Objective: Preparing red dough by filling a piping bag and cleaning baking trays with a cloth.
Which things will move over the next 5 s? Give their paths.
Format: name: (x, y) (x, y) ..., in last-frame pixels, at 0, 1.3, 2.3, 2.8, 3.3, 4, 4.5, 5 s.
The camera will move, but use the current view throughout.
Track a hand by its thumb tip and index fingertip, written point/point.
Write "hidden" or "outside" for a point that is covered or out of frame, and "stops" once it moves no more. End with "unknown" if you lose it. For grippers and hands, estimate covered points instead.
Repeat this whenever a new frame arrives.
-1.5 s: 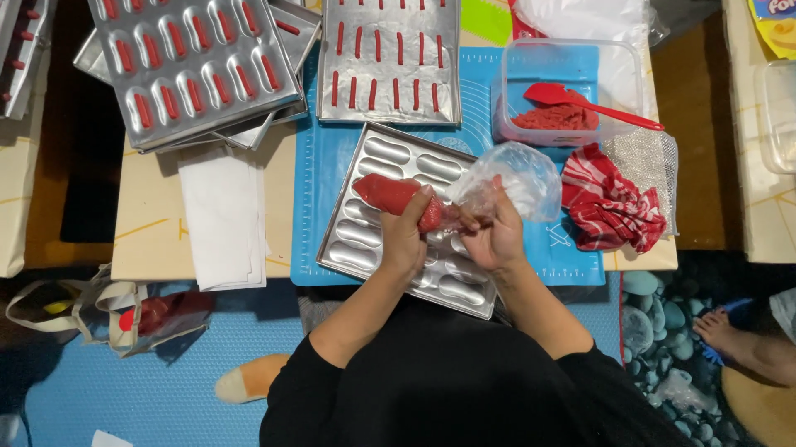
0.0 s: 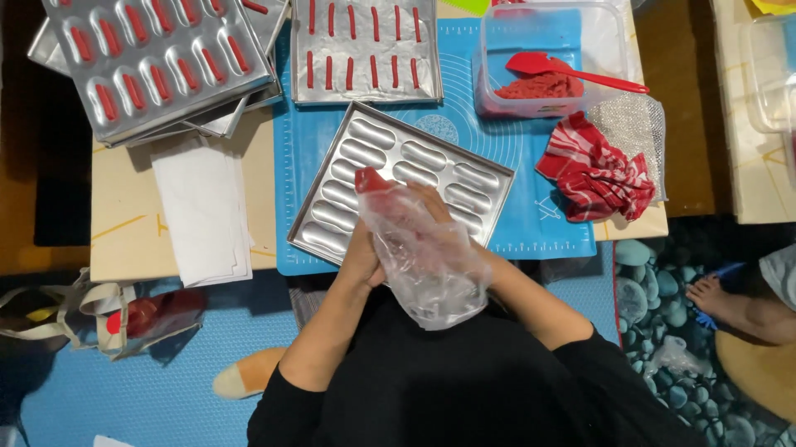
piping bag with red dough: (404, 230) (300, 245) (294, 246) (294, 247) (291, 247) (281, 251) stops
red and white checked cloth: (595, 171) (398, 193) (400, 191) (435, 227) (386, 194) (388, 219) (598, 207) (631, 176)
left hand: (384, 206)/(380, 184) (311, 237)/(295, 211) (301, 234)/(290, 213) (299, 236)/(290, 211) (296, 233)/(288, 209) (255, 228)/(273, 208) (261, 192)/(262, 190) (314, 230)/(286, 185)
right hand: (403, 251)/(391, 192) (327, 180)/(329, 158) (398, 124)/(396, 122) (403, 233)/(386, 201) (342, 195)/(327, 171) (388, 199)/(361, 188) (597, 177)/(592, 168) (555, 156)/(571, 135)

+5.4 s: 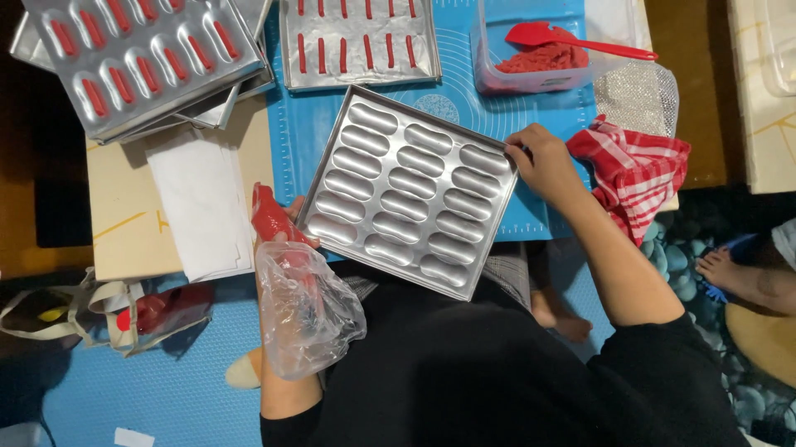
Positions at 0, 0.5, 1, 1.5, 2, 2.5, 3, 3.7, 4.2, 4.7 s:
piping bag with red dough: (286, 248) (290, 193) (409, 192) (427, 210) (454, 215) (531, 158) (524, 153) (527, 151) (515, 158) (388, 188)
empty metal tray with oval molds: (408, 192) (412, 156) (407, 164) (407, 164) (407, 164) (407, 164) (390, 180) (399, 178) (389, 197) (393, 196)
left hand: (301, 199)/(282, 166) (282, 172)/(279, 153) (411, 182)/(377, 166) (412, 169)/(405, 174) (448, 197)/(438, 184) (281, 190)/(275, 185) (284, 227)/(285, 234) (301, 110)/(293, 118) (303, 176)/(291, 162) (426, 193)/(387, 152)
right hand: (506, 146)/(508, 141) (518, 131)/(518, 131) (440, 229)/(461, 185) (467, 207)/(451, 203) (444, 238)/(453, 192) (532, 177)/(519, 152) (520, 168)/(519, 146) (515, 167)/(524, 147) (508, 173)/(514, 144) (430, 221)/(412, 171)

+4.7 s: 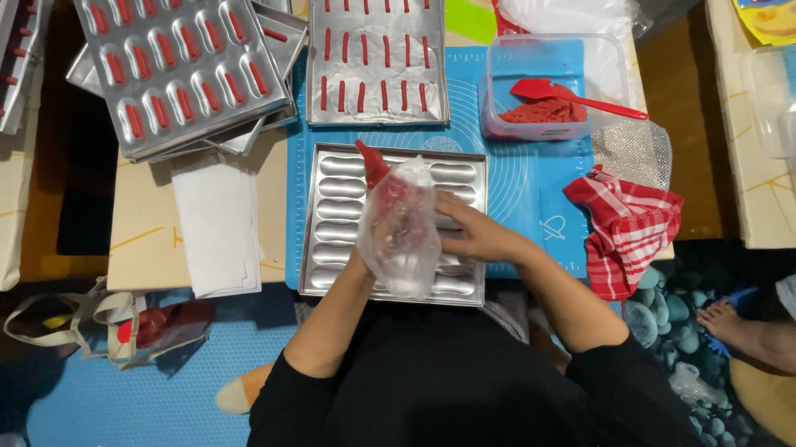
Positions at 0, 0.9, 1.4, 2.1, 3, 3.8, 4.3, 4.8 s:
piping bag with red dough: (396, 209) (302, 284) (309, 275) (305, 259) (312, 223) (407, 219) (403, 236) (406, 250)
empty metal tray with oval molds: (394, 223) (394, 223) (394, 223) (394, 223) (411, 207) (394, 204) stops
flat metal tray with red dough strips: (376, 52) (392, 45) (436, 20) (396, 37) (389, 43) stops
left hand: (431, 214)/(396, 176) (308, 259)/(312, 238) (315, 253)/(319, 232) (313, 237)/(318, 225) (331, 195)/(329, 200) (370, 181)/(375, 187) (344, 200)/(369, 209) (339, 219)/(354, 204)
right hand: (434, 243)/(419, 195) (466, 48)/(470, 37) outside outside (461, 152)/(463, 153) (391, 244)/(399, 201) (391, 259)/(397, 221) (396, 221)/(391, 246)

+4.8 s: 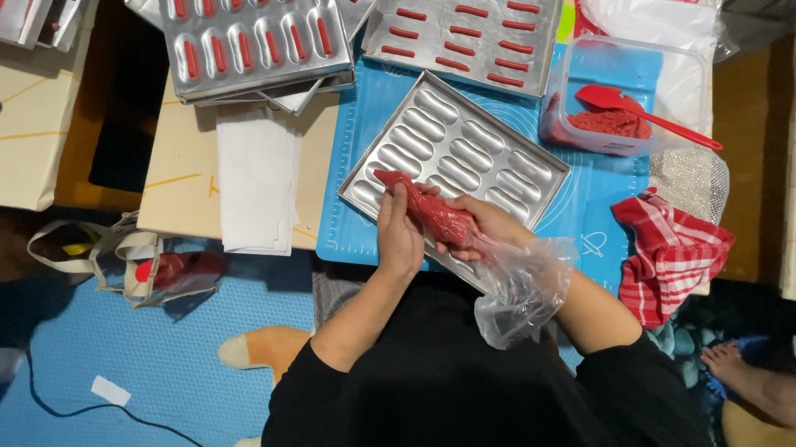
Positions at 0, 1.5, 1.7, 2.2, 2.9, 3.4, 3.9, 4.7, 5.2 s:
piping bag with red dough: (454, 228) (441, 238) (438, 236) (438, 235) (439, 235) (440, 236) stops
left hand: (396, 186)/(410, 174) (445, 220)/(442, 218) (441, 216)/(439, 216) (439, 215)/(439, 217) (439, 216)/(439, 219) (441, 217)/(441, 220) (443, 219)/(443, 224) stops
right hand: (450, 197)/(439, 222) (390, 195)/(403, 206) (387, 194)/(399, 204) (384, 193)/(395, 203) (387, 192)/(396, 200) (389, 196)/(399, 204) stops

